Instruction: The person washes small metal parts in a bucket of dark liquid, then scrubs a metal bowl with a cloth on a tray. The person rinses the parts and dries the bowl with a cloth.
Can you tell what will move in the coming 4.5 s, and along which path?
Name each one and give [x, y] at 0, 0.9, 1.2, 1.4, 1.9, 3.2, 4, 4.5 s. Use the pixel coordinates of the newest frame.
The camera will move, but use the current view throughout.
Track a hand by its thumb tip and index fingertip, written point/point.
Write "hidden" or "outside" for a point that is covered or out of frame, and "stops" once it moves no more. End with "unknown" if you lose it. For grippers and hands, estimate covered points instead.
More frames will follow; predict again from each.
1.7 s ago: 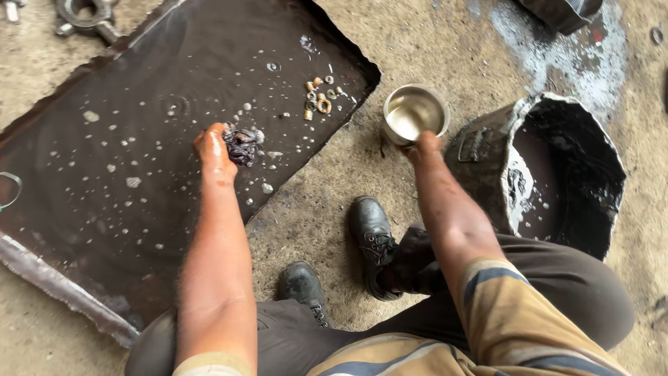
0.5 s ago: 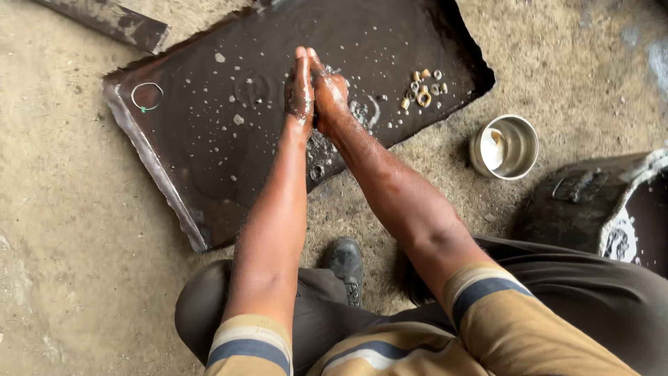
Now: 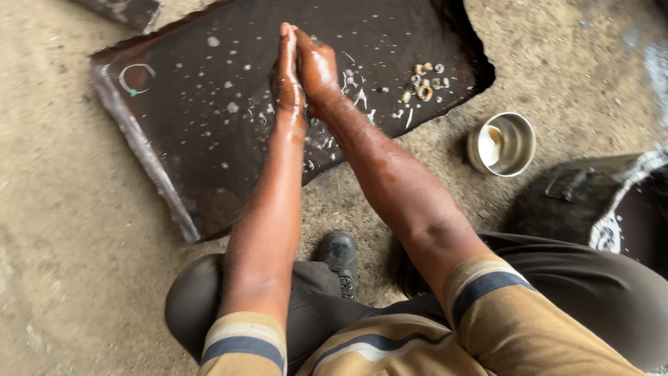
dark purple cloth: [300, 71] [306, 77] [309, 79] [308, 76] hidden hidden [347, 77] [448, 127]
left hand: [281, 32]/[299, 29] [283, 45]/[278, 31] [300, 42]/[308, 46] [289, 39]/[288, 22] [277, 28]/[292, 20] unknown
right hand: [300, 32]/[288, 38] [312, 44]/[286, 60] [316, 36]/[296, 51] [304, 37]/[296, 23] [295, 25]/[288, 56] [293, 30]/[291, 44] [365, 63]/[342, 68] [368, 112]/[338, 88]

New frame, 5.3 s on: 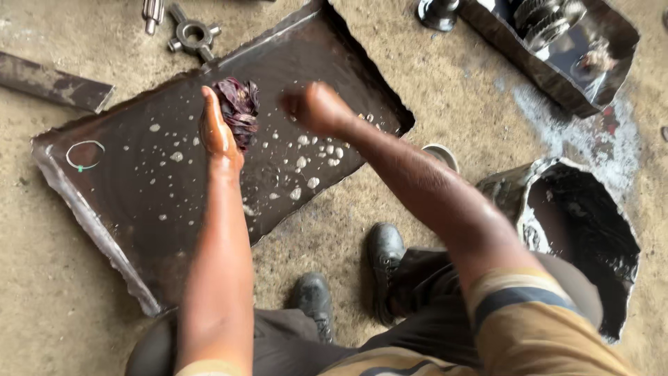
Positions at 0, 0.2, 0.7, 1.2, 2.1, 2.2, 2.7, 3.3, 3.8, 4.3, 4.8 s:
dark purple cloth: [238, 110] [306, 88] [241, 112] [286, 105] [296, 92] [302, 89] [235, 169] [238, 163] [296, 101] [298, 124] [281, 102]
left hand: [216, 90]/[239, 88] [290, 101]/[293, 87] [214, 92]/[225, 86] [253, 86]/[266, 67] [252, 50]/[269, 52] [258, 57]/[295, 59] [235, 111]/[266, 104] [258, 105]/[289, 104] [255, 107]/[290, 114] [306, 115]/[302, 104] [250, 82]/[228, 83]
right hand: [291, 111]/[279, 103] [307, 25]/[303, 21] [319, 16]/[253, 30] [309, 40]/[261, 35] [326, 70]/[298, 63] [304, 75]/[294, 68] [244, 176]/[233, 148] [264, 160]/[257, 130] [296, 96]/[302, 78] [314, 91]/[301, 85] [260, 94]/[260, 103]

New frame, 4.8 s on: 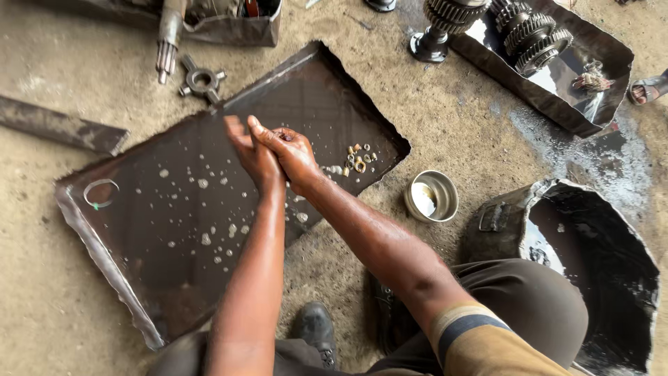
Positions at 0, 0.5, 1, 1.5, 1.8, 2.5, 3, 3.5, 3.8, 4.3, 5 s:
dark purple cloth: [284, 138] [283, 138] [270, 151] [256, 164] [259, 138] [247, 150] [239, 159] [251, 159] [302, 161] [306, 163] [367, 134]
left hand: [255, 121]/[235, 120] [262, 122]/[266, 111] [262, 127]/[233, 115] [208, 128]/[222, 132] [231, 117]/[212, 112] [260, 130]/[271, 147] [248, 147]/[251, 158] [260, 137]/[264, 159] [253, 154]/[240, 147] [301, 160]/[301, 155] [346, 119]/[361, 114]
right hand: [263, 132]/[263, 139] [281, 132]/[274, 125] [273, 130]/[248, 133] [240, 148]/[231, 138] [258, 139]/[250, 127] [263, 130]/[253, 145] [256, 142]/[246, 155] [263, 133]/[252, 150] [294, 137]/[293, 145] [312, 160]/[310, 149] [368, 120]/[370, 103]

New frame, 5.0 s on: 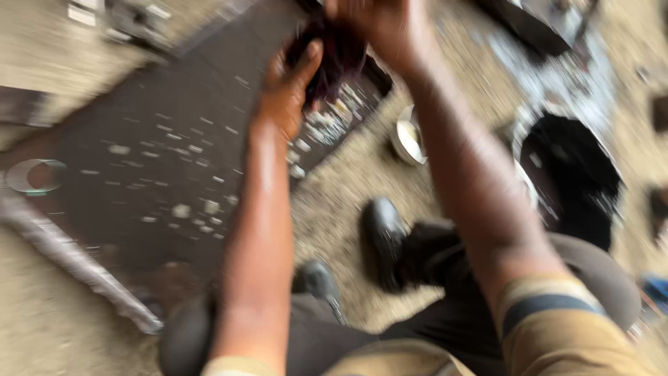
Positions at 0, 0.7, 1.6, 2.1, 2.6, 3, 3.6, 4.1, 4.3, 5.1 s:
steel bowl: [409, 136] [409, 136] [362, 134] [225, 13] [208, 23] [269, 49] [295, 66] [286, 60] [304, 50] [294, 51]
dark purple cloth: [329, 61] [429, 70] [501, 74] [441, 40] outside [264, 20] [282, 6] [276, 8] outside outside
left hand: [302, 43]/[319, 36] [405, 36]/[431, 41] [352, 140]/[353, 145] [130, 16]/outside [138, 31]/[162, 19] outside [265, 16]/[258, 2] [241, 14]/[262, 38] outside/[267, 62] outside/[246, 11]
right hand: [328, 43]/[329, 20] [463, 39]/[449, 34] [540, 40]/[533, 31] unknown

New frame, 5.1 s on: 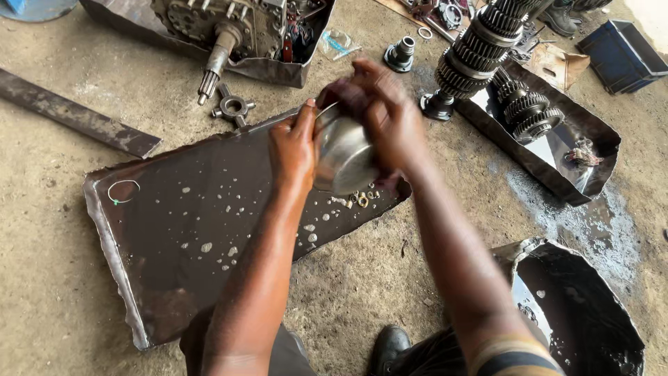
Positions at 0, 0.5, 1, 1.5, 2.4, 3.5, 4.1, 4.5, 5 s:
steel bowl: [344, 151] [338, 125] [361, 122] [376, 124] [359, 143] [354, 154] [352, 165] stops
dark purple cloth: [357, 102] [378, 93] [366, 136] [392, 154] [392, 169] [370, 177] [348, 198] [356, 181] [383, 155]
left hand: [308, 110]/[319, 124] [286, 107]/[306, 114] [328, 91]/[328, 116] [311, 91]/[318, 122] [304, 106]/[313, 116] [328, 144]/[332, 135] [344, 133]/[346, 126] [344, 135]/[346, 123] [338, 145]/[346, 127]
right hand: [359, 111]/[356, 76] [379, 124]/[383, 96] [350, 91]/[345, 64] [386, 99]/[372, 95] [382, 92]/[372, 93] [371, 159]/[387, 152] [353, 212]/[341, 199] [355, 198]/[365, 179] [372, 173]/[379, 153]

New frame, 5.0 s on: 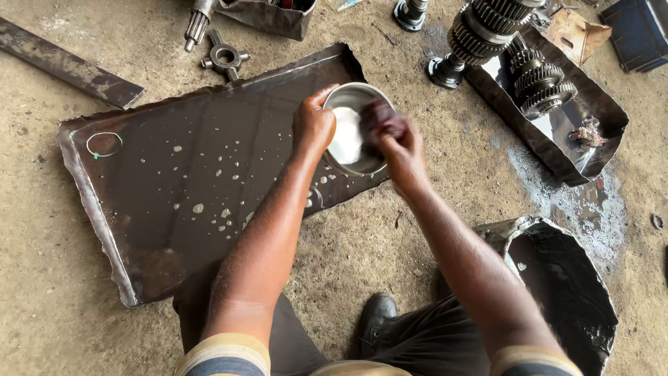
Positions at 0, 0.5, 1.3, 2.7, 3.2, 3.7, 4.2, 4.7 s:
steel bowl: [357, 129] [363, 142] [385, 118] [403, 217] [397, 241] stops
dark purple cloth: [381, 122] [364, 124] [389, 132] [462, 178] [450, 165] [304, 145] [243, 248] [177, 335]
left hand: [331, 107]/[341, 88] [342, 110]/[355, 92] [343, 105]/[348, 96] [368, 218]/[364, 222] [391, 208]/[372, 205] [295, 131]/[296, 125] [241, 232]/[238, 219] [174, 329]/[160, 308]
right hand: [368, 141]/[377, 119] [374, 119]/[369, 112] [400, 135]/[392, 127] [478, 167]/[477, 160] [458, 146]/[457, 141] [399, 159]/[392, 142] [345, 204]/[353, 179] [323, 205]/[318, 194]

